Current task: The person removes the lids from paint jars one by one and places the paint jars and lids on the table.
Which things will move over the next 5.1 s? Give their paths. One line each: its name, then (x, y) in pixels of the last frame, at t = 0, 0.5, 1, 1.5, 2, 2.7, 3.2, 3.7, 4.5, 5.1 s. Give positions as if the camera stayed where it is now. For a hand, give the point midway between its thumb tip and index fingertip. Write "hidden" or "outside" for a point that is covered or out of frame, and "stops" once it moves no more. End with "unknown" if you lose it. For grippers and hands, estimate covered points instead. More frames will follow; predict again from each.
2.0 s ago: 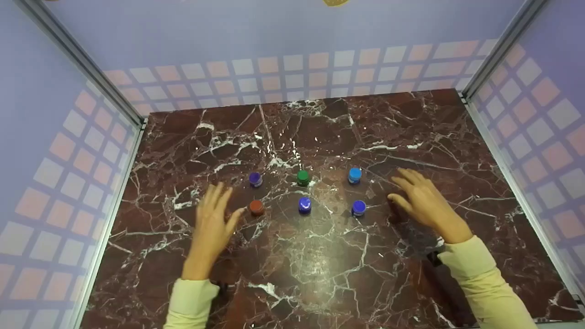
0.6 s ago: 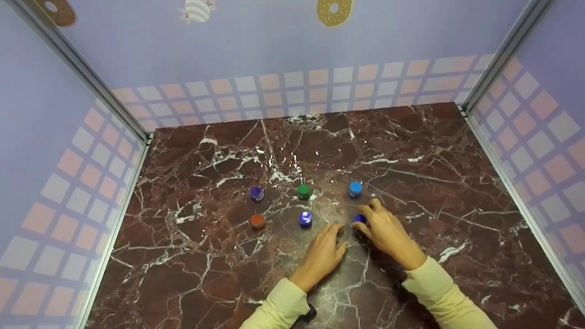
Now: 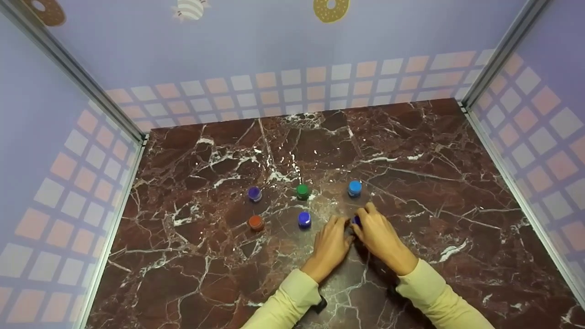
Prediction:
dark blue jar lid: (356, 220) (352, 229) (353, 231) (353, 234) (355, 232) (354, 230) (352, 231) (351, 232) (355, 232) (356, 230)
right hand: (353, 217) (350, 226) (348, 228) (346, 231) (350, 233) (352, 223) (353, 229) (352, 230) (360, 214) (352, 222)

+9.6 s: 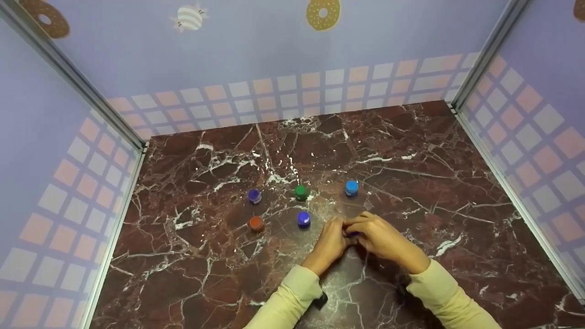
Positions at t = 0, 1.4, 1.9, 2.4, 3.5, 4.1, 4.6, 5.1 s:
right hand: (349, 230) (347, 223) (348, 225) (347, 227) (349, 225) (350, 210) (346, 222) (346, 227)

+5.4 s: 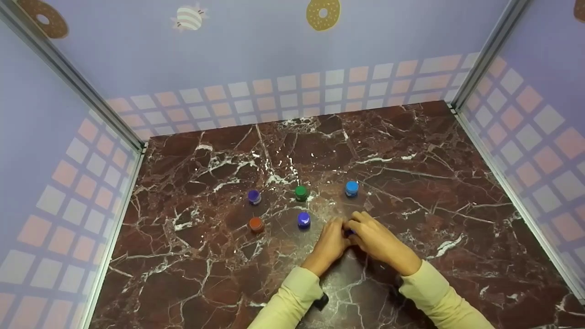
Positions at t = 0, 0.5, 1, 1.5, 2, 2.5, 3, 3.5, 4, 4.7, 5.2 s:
dark blue paint jar: hidden hidden (352, 234) (351, 233) (350, 231) (349, 233) (349, 233) (351, 232) (353, 232) (354, 231) (363, 228)
dark blue jar lid: (349, 232) (351, 231) (353, 231) (353, 231) (352, 228) (350, 231) (351, 232) (359, 229) (362, 231) (378, 226) (389, 227)
left hand: (347, 231) (349, 231) (349, 231) (348, 231) (345, 228) (343, 231) (345, 231) (348, 229) (349, 230) (350, 230) (358, 226)
right hand: (345, 229) (348, 234) (353, 217) (354, 213) (349, 225) (349, 228) (351, 230) (354, 225) (358, 227) (375, 223) (381, 221)

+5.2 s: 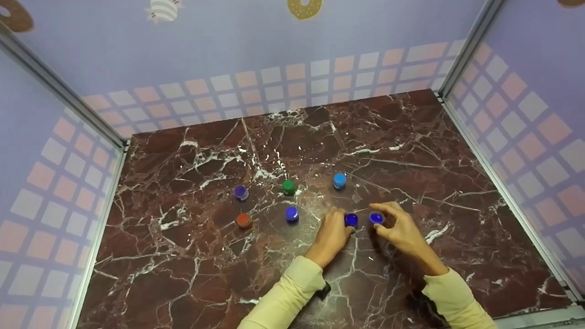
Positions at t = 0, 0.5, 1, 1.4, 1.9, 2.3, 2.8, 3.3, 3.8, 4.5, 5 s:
dark blue paint jar: (351, 220) (362, 209) (372, 197) (376, 190) (380, 182) (381, 177) stops
dark blue jar lid: (377, 218) (387, 213) (395, 208) (396, 206) (394, 202) (394, 199) (390, 192) stops
left hand: (347, 219) (358, 207) (367, 195) (372, 189) (376, 181) (377, 176) (378, 175) (376, 175) (368, 174) (362, 172) (343, 169)
right hand: (369, 213) (379, 209) (388, 206) (390, 203) (388, 200) (389, 194) (386, 189) (382, 189) stops

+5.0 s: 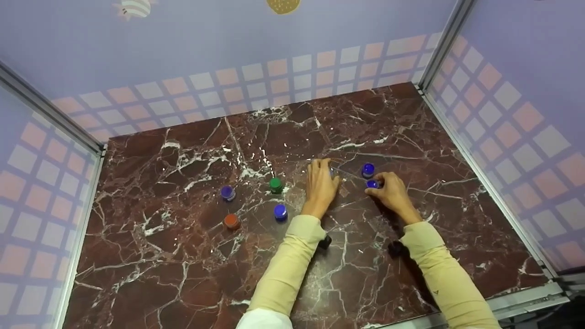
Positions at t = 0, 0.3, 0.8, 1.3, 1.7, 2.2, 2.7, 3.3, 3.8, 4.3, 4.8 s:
light blue paint jar: (329, 175) (329, 174) (329, 178) (334, 190) (335, 206) (327, 223) (314, 237) (310, 240) (309, 240) (308, 240) (304, 238)
left hand: (330, 164) (326, 167) (326, 173) (331, 187) (332, 203) (324, 220) (312, 234) (309, 238) (305, 238) stops
right hand: (366, 183) (366, 183) (367, 183) (366, 183) (366, 183) (366, 183) (367, 181) (361, 177) (324, 198) (303, 226) (299, 235)

